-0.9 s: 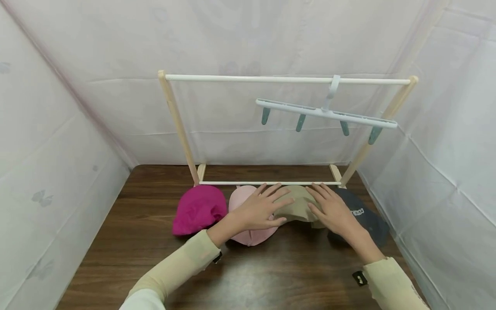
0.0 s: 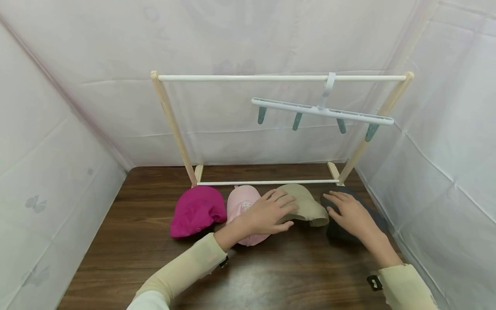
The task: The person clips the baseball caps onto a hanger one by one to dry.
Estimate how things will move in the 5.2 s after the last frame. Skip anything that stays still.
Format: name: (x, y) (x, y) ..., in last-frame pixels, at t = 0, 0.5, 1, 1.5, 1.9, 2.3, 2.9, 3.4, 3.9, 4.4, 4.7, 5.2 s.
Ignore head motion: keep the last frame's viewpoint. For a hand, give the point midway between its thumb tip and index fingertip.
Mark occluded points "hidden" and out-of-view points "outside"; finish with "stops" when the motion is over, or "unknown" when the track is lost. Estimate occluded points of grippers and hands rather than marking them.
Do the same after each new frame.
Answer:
left hand: (290, 216) (304, 224) (313, 226) (323, 231) (332, 242) (338, 246) (344, 248) (345, 249) (350, 252) (353, 249) (356, 248) (352, 241)
right hand: (321, 203) (334, 208) (356, 217) (371, 226) (369, 231) (370, 235) (361, 239) stops

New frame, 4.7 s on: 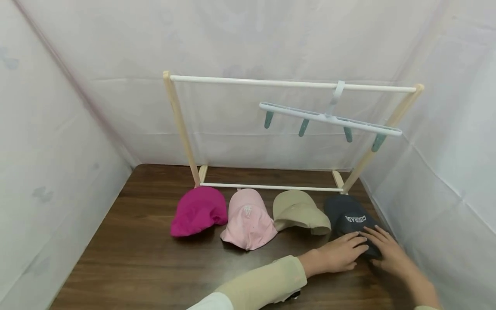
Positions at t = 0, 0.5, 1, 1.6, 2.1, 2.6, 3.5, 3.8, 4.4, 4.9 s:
dark gray baseball cap with white lettering: (354, 223) (354, 223) (355, 222) (355, 221) (355, 221) (355, 219) (359, 212) (362, 216) (365, 208) (367, 203)
left hand: (358, 259) (354, 251) (348, 246) (348, 245) (347, 243) (348, 242) (350, 213) (347, 208) (347, 194) (348, 184)
right hand: (361, 248) (362, 248) (360, 248) (361, 246) (364, 244) (369, 236) (367, 213) (366, 215) (374, 199) (374, 189)

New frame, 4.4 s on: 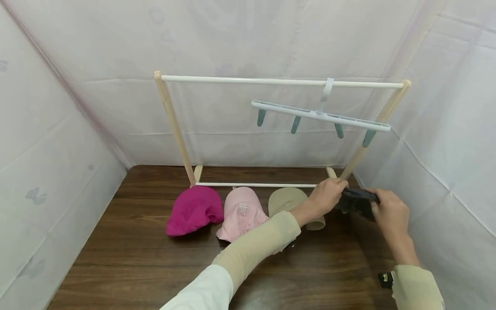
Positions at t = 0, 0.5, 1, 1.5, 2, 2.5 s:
dark gray baseball cap with white lettering: (357, 202) (358, 197) (359, 198) (360, 194) (361, 189) (359, 187)
left hand: (340, 190) (340, 180) (344, 174) (345, 168) (352, 164) (350, 157)
right hand: (366, 193) (365, 184) (366, 181) (371, 173) (373, 167) (373, 162)

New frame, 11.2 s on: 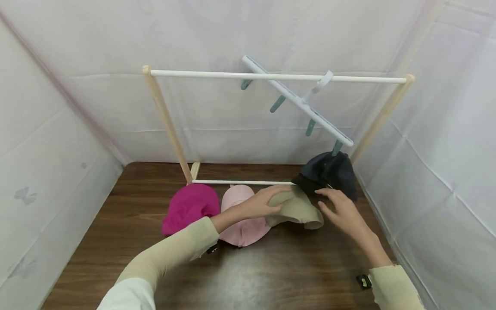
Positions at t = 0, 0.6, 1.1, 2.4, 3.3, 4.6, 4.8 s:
left hand: (282, 198) (278, 210) (283, 212) (284, 210) (282, 205) (281, 196) (281, 195)
right hand: (312, 198) (299, 215) (302, 214) (303, 212) (303, 207) (301, 198) (300, 197)

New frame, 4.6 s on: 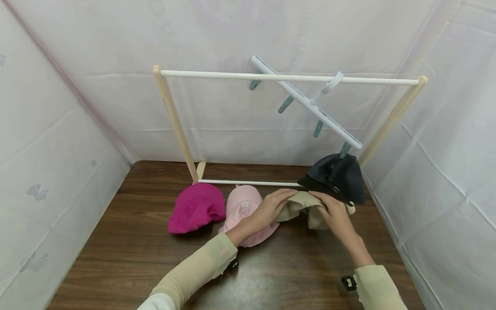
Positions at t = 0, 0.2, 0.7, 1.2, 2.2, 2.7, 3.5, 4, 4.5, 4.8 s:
beige baseball cap: (301, 208) (301, 207) (301, 207) (301, 205) (301, 202) (302, 200) (301, 198) (302, 196) (303, 192) (306, 191)
left hand: (288, 197) (287, 196) (286, 194) (287, 193) (287, 188) (286, 186) (287, 183) (288, 181) (289, 175) (291, 174)
right hand: (307, 200) (306, 199) (306, 197) (306, 195) (306, 191) (306, 189) (306, 186) (306, 184) (308, 179) (311, 177)

